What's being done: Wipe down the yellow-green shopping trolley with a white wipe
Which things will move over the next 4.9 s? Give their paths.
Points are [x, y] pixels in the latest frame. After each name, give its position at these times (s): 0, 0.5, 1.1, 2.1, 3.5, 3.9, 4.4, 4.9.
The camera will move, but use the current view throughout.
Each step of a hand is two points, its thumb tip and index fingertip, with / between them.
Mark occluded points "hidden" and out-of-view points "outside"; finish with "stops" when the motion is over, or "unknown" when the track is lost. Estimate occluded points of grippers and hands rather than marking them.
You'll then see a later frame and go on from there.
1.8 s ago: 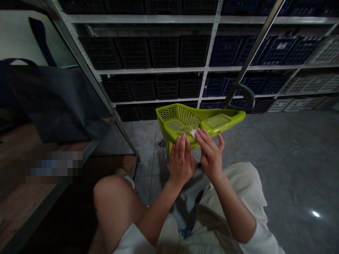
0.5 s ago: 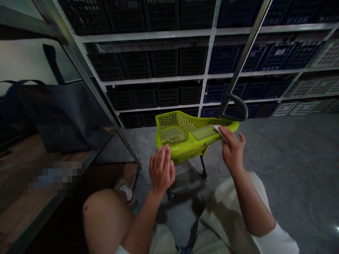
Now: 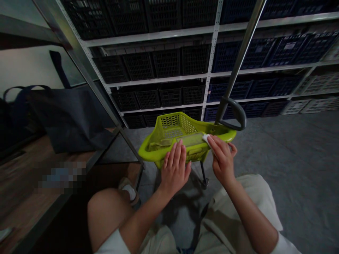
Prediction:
white wipe: [207, 138] [188, 142] [213, 134] [206, 136] [211, 134] [216, 134] [207, 135] [196, 139]
right hand: [216, 153]/[208, 137] [194, 161]/[186, 146] [215, 151]/[213, 134] [206, 156]/[207, 137] [212, 154]/[208, 134] [219, 153]/[216, 133] [213, 151]/[207, 135] [204, 155]/[195, 141]

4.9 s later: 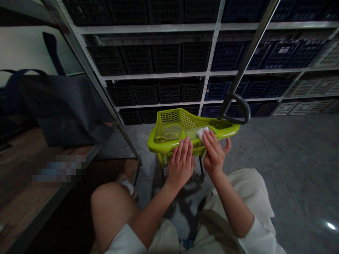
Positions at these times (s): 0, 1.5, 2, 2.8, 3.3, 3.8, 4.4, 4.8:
white wipe: [202, 133] [217, 130] [220, 129] [209, 131] [196, 134] [204, 134] [205, 134] [220, 131]
right hand: [209, 149]/[202, 134] [219, 147]/[217, 130] [221, 147]/[220, 129] [214, 149]/[208, 132] [195, 153]/[190, 137] [206, 152]/[203, 133] [208, 152]/[205, 134] [219, 147]/[220, 129]

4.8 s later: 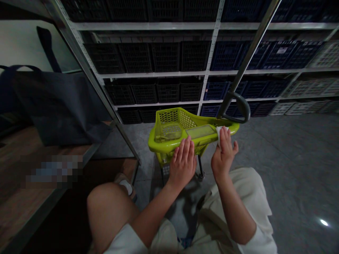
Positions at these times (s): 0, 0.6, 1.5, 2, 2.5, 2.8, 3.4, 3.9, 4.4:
white wipe: [220, 131] [198, 135] [208, 132] [206, 134] [203, 134] [210, 132] [220, 132] [216, 131] [217, 130]
right hand: [219, 147]/[220, 129] [204, 153]/[199, 135] [210, 149]/[207, 132] [209, 151]/[207, 134] [206, 151]/[204, 134] [217, 147]/[210, 133] [222, 147]/[220, 130] [219, 147]/[217, 130] [218, 147]/[217, 130]

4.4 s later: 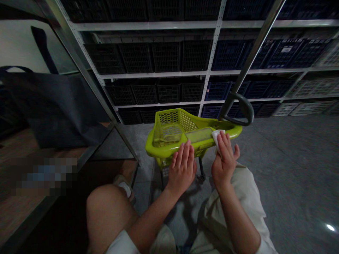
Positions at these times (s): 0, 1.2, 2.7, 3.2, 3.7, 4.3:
white wipe: [217, 135] [198, 135] [216, 131] [217, 131] [203, 131] [186, 132]
left hand: [195, 161]/[192, 145] [191, 155]/[190, 141] [189, 153]/[184, 136] [190, 153]/[184, 136] [189, 153]/[184, 136] [185, 152]/[183, 136]
right hand: [219, 153]/[217, 135] [207, 154]/[198, 137] [216, 150]/[214, 130] [214, 150]/[214, 130] [205, 151]/[202, 131] [191, 154]/[183, 135]

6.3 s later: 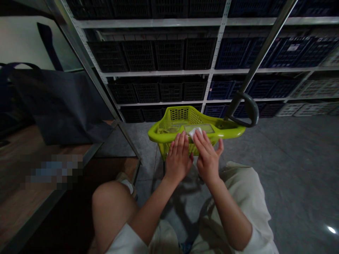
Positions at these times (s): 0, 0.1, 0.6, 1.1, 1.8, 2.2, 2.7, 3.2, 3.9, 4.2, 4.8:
yellow-green shopping trolley: [187, 130] [188, 130] [187, 130] [187, 131] [187, 131] [187, 131] [189, 131] [189, 128] [185, 122] stops
white wipe: [194, 132] [215, 130] [220, 130] [223, 130] [198, 130] [220, 128] [225, 128] [206, 126] [200, 128] [206, 130] [202, 131]
left hand: [191, 152]/[187, 135] [192, 153]/[188, 136] [192, 153]/[187, 136] [192, 153]/[187, 136] [190, 152]/[185, 136] [192, 153]/[186, 136] [185, 151]/[186, 135] [184, 140]/[185, 119] [192, 140]/[193, 123] stops
right hand: [202, 153]/[194, 134] [216, 151]/[213, 130] [219, 151]/[217, 129] [222, 151]/[221, 130] [202, 152]/[197, 131] [219, 149]/[216, 128] [233, 143]/[225, 129] [210, 141]/[202, 127] [203, 147]/[199, 130] [212, 152]/[204, 132] [210, 152]/[201, 133]

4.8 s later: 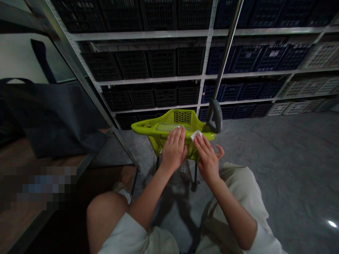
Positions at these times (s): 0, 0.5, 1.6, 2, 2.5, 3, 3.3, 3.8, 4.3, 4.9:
white wipe: [195, 135] [191, 132] [189, 131] [192, 129] [192, 128] [190, 129] [207, 132] [205, 132] [205, 133] [189, 128]
right hand: [205, 154]/[195, 136] [198, 151]/[188, 135] [196, 150]/[186, 133] [194, 148]/[185, 131] [194, 148]/[186, 131] [192, 148]/[184, 132] [211, 150]/[205, 133] [210, 150]/[202, 134] [209, 152]/[201, 134] [190, 146]/[183, 130]

